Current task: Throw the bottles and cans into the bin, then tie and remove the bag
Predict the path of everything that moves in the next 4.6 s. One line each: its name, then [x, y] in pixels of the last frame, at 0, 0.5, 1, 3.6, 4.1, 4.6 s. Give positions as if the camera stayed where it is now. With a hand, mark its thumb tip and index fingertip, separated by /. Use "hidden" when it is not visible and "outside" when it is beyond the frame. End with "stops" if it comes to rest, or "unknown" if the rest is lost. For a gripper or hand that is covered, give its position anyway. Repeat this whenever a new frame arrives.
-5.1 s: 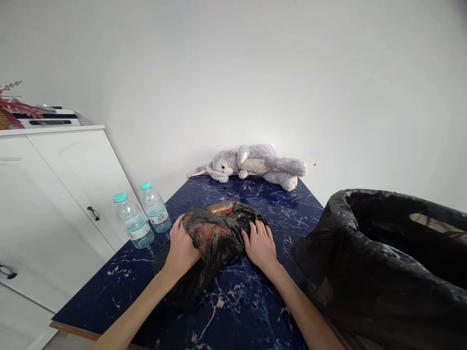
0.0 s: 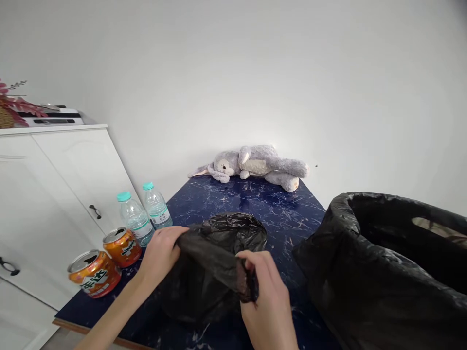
loose black plastic bag: [212, 264] [217, 276] [207, 289] [221, 295] [237, 299] [217, 300]
left hand: [178, 242]/[190, 228] [155, 288]/[175, 278] [229, 255]/[239, 234] [159, 320]/[176, 283] [158, 298]/[167, 290] [186, 287]/[201, 264]

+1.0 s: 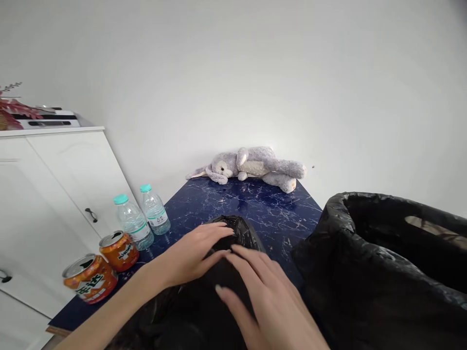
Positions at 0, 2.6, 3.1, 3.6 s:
loose black plastic bag: [204, 292] [219, 298] [235, 302] [215, 303]
left hand: [226, 256]/[237, 235] [156, 325]/[173, 286] [155, 302]/[164, 293] [184, 290]/[198, 267]

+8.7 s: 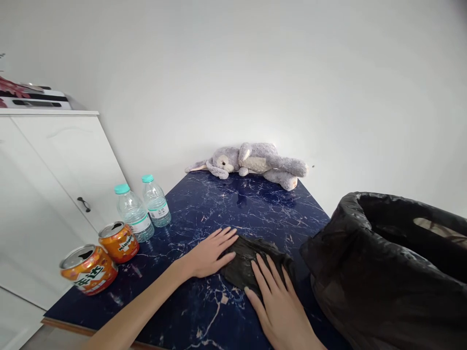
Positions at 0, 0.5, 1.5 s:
loose black plastic bag: [254, 262] [260, 262] [293, 225]
left hand: [234, 259]/[243, 237] [227, 245]/[230, 232] [225, 243]/[228, 232]
right hand: [245, 290]/[249, 262] [220, 334]/[233, 288] [261, 240]/[274, 227]

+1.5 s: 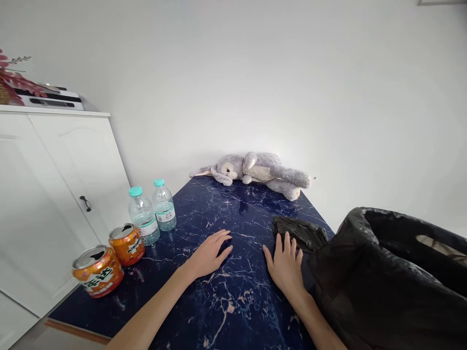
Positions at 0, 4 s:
trash bin: [394, 282] [272, 272]
black bin liner: [390, 275] [269, 265]
left hand: [232, 249]/[235, 239] [219, 238]/[223, 233]
right hand: [266, 248]/[279, 236] [304, 248]/[289, 248]

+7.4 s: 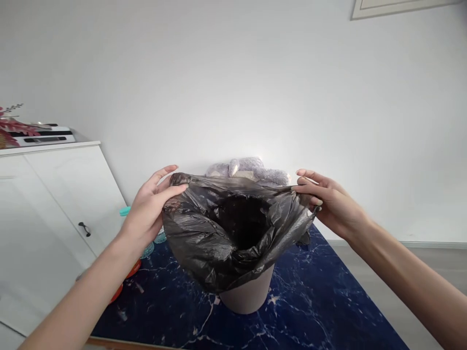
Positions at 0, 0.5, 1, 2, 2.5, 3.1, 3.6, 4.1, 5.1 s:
orange soda can: [116, 293] [116, 293] [116, 293] [116, 293] [116, 293] [116, 293] [116, 293] [116, 293] [179, 198]
black bin liner: [237, 231] [245, 243] [244, 257] [244, 257] [241, 256] [246, 256] stops
left hand: [191, 187]/[180, 168] [192, 202]/[193, 199] [202, 224]/[209, 225] [203, 226]/[208, 232] [240, 303]/[224, 236] [152, 247]/[152, 229] [126, 248]/[116, 233] [107, 273]/[93, 257] [188, 203]/[170, 164]
right hand: [292, 189]/[298, 176] [291, 217]/[294, 212] [286, 233]/[287, 231] [286, 233]/[285, 239] [273, 269]/[265, 234] [315, 278]/[315, 244] [302, 290]/[302, 261] [302, 294]/[300, 265] [299, 292]/[299, 265]

